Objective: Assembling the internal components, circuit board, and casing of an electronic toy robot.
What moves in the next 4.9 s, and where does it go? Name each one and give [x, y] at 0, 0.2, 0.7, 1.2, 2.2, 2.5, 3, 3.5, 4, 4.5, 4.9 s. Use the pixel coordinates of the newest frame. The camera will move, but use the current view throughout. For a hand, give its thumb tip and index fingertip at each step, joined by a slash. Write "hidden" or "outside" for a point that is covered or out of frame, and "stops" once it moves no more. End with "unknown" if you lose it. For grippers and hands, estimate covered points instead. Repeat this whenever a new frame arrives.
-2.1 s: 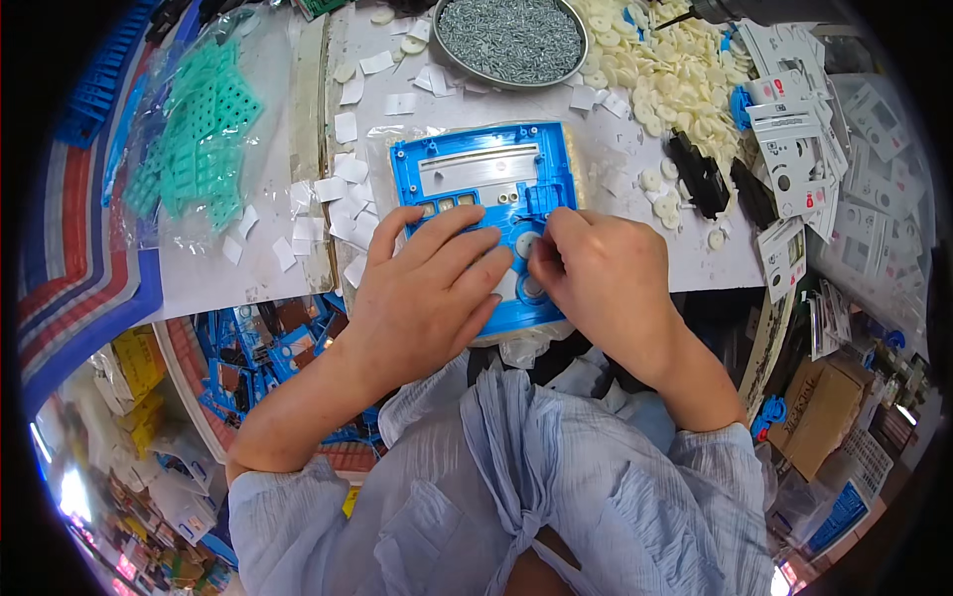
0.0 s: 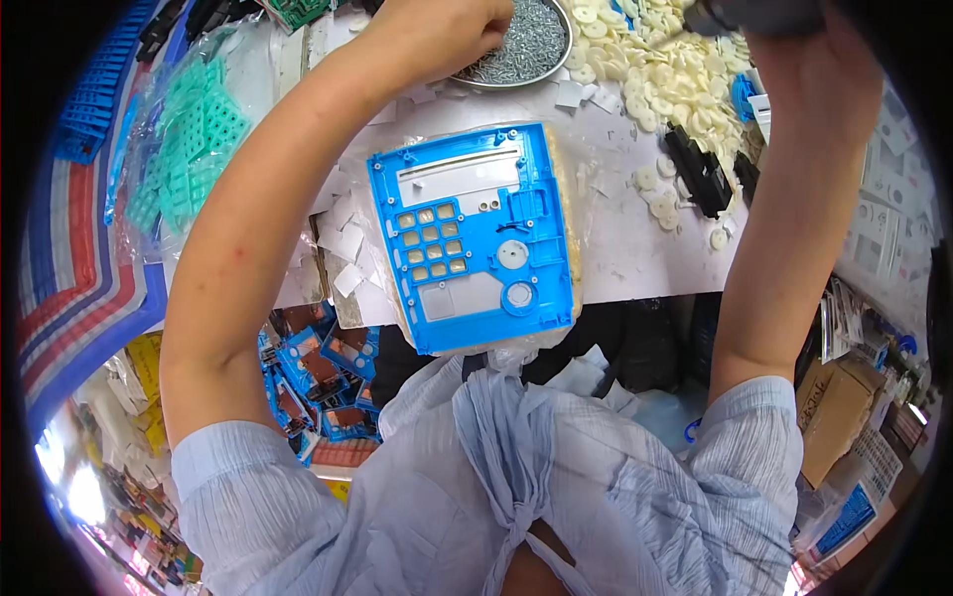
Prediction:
grey electric screwdriver: [756, 15] [773, 64] [842, 202] [780, 431] [760, 322] [733, 340] [739, 384] [731, 312] [670, 327] [866, 124] hidden
left hand: [497, 37]/[478, 28] [510, 18]/[479, 16] [520, 128]/[523, 114] [533, 322]/[531, 311] [511, 332]/[504, 273] [513, 300]/[501, 261] [527, 296]/[519, 275] [498, 319]/[495, 279] [505, 310]/[497, 290] [209, 126]/[195, 133] [179, 171]/[196, 158]

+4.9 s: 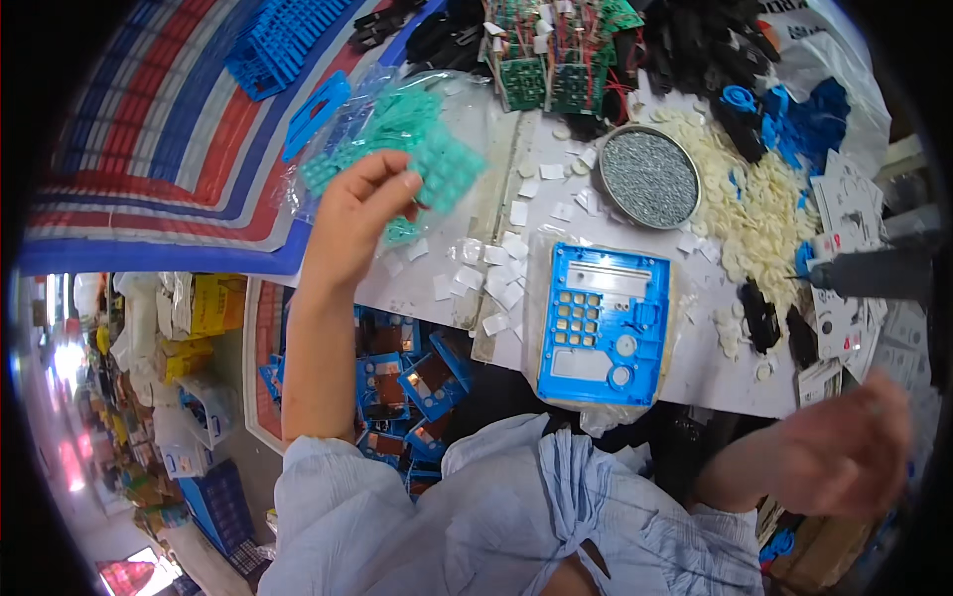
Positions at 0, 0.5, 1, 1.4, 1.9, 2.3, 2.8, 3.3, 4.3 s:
grey electric screwdriver: [879, 274] [879, 274] [879, 274] [879, 274] [879, 274] [879, 274] [879, 274] [876, 255] [902, 261]
green rubber keypad: [442, 167] [567, 277] [574, 322] [574, 319] [568, 319] [569, 320] [577, 319] stops
brown and green circuit board with wires: hidden hidden hidden hidden hidden hidden hidden [527, 82] [468, 69]
left hand: [414, 177]/[424, 175] [527, 327]/[537, 287] [526, 357]/[545, 343] [531, 360]/[550, 346] [511, 378]/[540, 349] [503, 374]/[546, 349] [572, 240]/[584, 217] [549, 104]/[528, 104] [476, 39]/[473, 60]
right hand: [840, 398]/[878, 373] [583, 279]/[576, 243] [588, 317]/[583, 296] [593, 346]/[593, 303] [579, 414]/[576, 327] [584, 417]/[570, 339] [819, 365]/[844, 327] [844, 232]/[867, 177] [818, 365]/[889, 348]

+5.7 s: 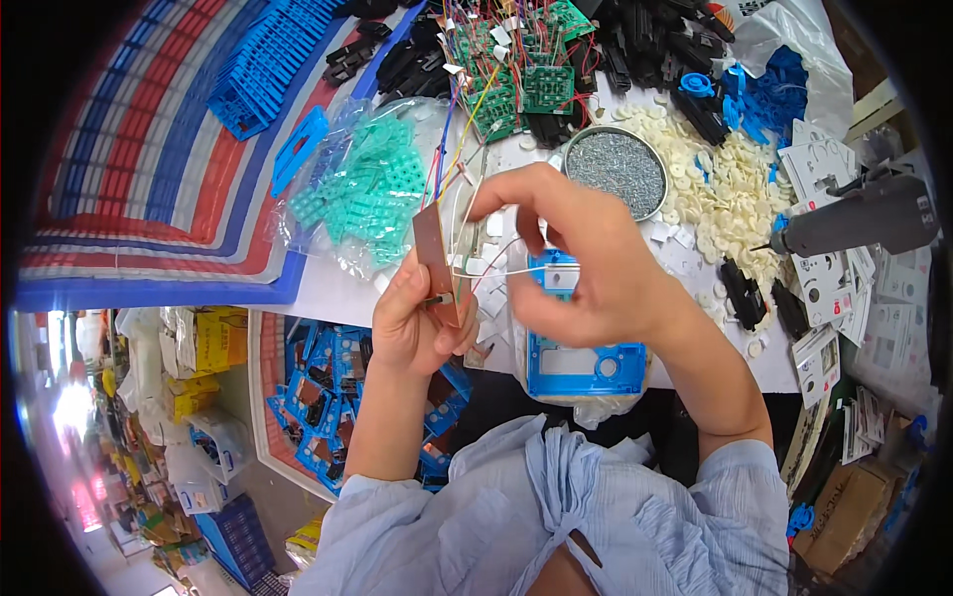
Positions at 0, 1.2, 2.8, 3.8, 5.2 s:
grey electric screwdriver: [856, 219] [856, 219] [856, 219] [856, 219] [756, 353]
brown and green circuit board with wires: [436, 265] [436, 254] [569, 317] stops
left hand: [410, 256]/[434, 260] [409, 277]/[428, 236] [535, 439]/[541, 380] [608, 182]/[601, 168] [592, 355]/[586, 346]
right hand: [506, 264]/[481, 210] [598, 330]/[584, 298] [576, 309]/[576, 283] [566, 399]/[568, 323] [693, 418]/[678, 348]

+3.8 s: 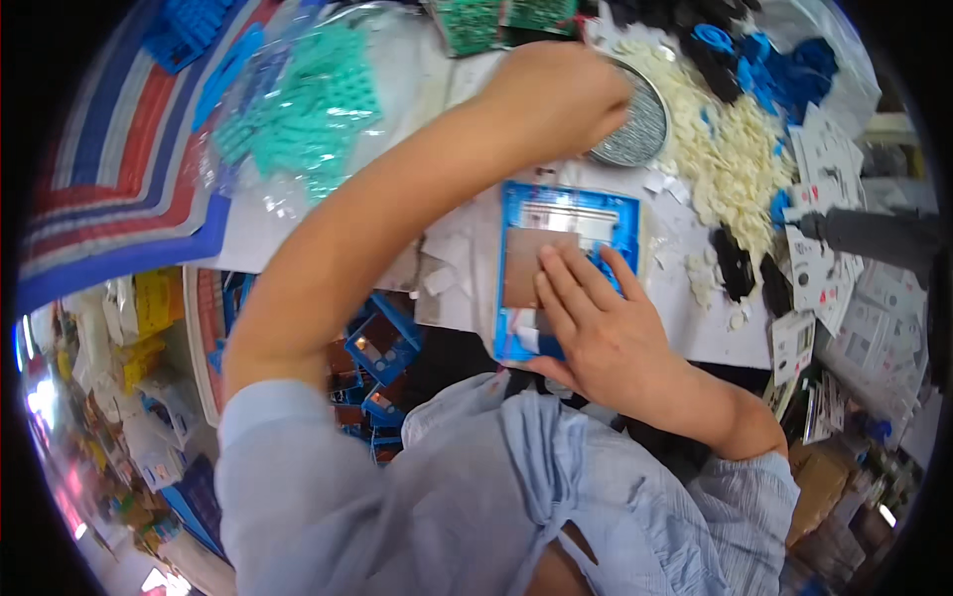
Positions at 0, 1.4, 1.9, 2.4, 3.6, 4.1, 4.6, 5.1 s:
grey electric screwdriver: [876, 235] [789, 368] [777, 346] [757, 294] [760, 309] [717, 355] [703, 377] [699, 369]
left hand: [619, 122]/[611, 105] [578, 319]/[576, 310] [551, 302]/[549, 292] [540, 308]/[531, 303] [615, 109]/[609, 107] [635, 92]/[621, 87] [531, 296]/[533, 289] [524, 312]/[525, 302]
right hand: [540, 363]/[550, 276] [758, 463]/[745, 367] [741, 391]/[721, 307] [617, 283]/[631, 248] [730, 358]/[688, 275] [612, 404]/[612, 325] [591, 419]/[598, 348] [646, 488]/[622, 370]

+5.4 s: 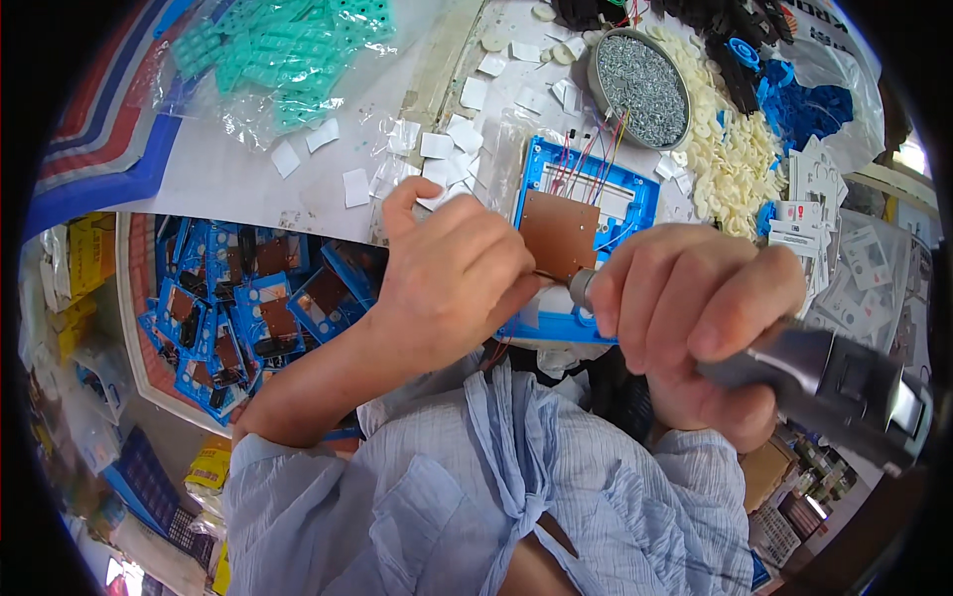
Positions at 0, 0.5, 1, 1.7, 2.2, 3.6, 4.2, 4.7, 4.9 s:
grey electric screwdriver: [774, 365] [776, 330] [769, 281] [870, 232] stops
left hand: [521, 287]/[516, 265] [525, 256]/[521, 245] [518, 297]/[511, 273] [479, 310]/[472, 308] [520, 324]/[505, 325] [508, 327]/[504, 322] [513, 318]/[508, 317] [501, 316]/[500, 320] [508, 324]/[507, 325]
right hand: [751, 468]/[718, 346] [770, 401]/[717, 284] [666, 270]/[639, 210] [754, 378]/[827, 337] [540, 332]/[550, 314] [544, 325]/[547, 316] [551, 319]/[554, 315] stops

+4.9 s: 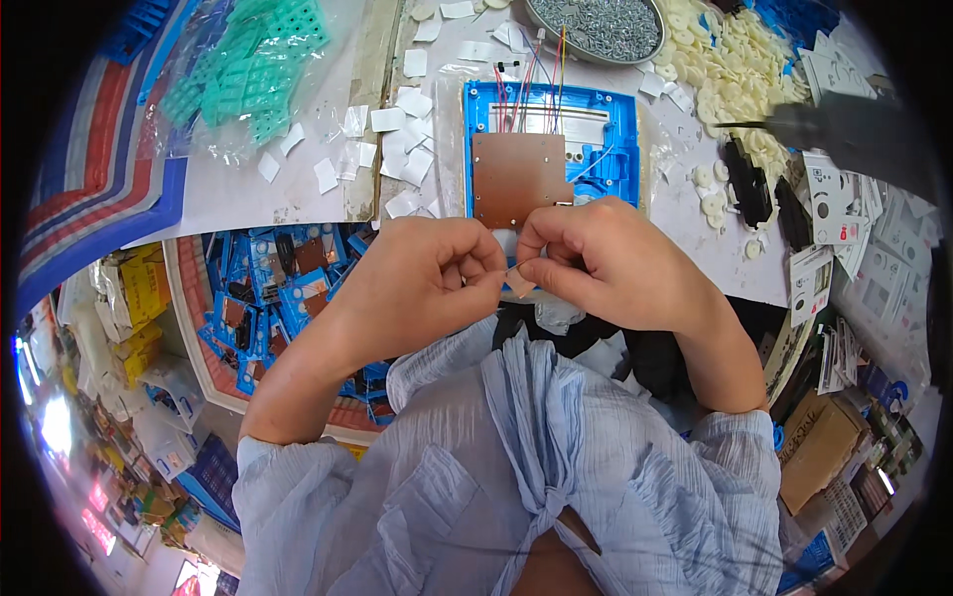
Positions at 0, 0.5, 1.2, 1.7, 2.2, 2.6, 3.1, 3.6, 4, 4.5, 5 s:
left hand: [488, 278]/[489, 280] [519, 285]/[514, 278] [530, 282]/[530, 273] [540, 281]/[542, 276] [530, 283]/[530, 268] [535, 289]/[532, 275] [524, 282]/[513, 268] [522, 283]/[516, 265] [507, 279]/[519, 265] [479, 274]/[505, 256] [459, 269]/[491, 251]
right hand: [538, 273]/[543, 265] [542, 299]/[529, 270] [560, 286]/[564, 267] [559, 286]/[573, 276] [565, 285]/[572, 261] [567, 279]/[568, 270] [571, 277]/[566, 261] [568, 281]/[567, 264] [555, 261]/[552, 234] [557, 288]/[528, 248] [552, 300]/[536, 258]

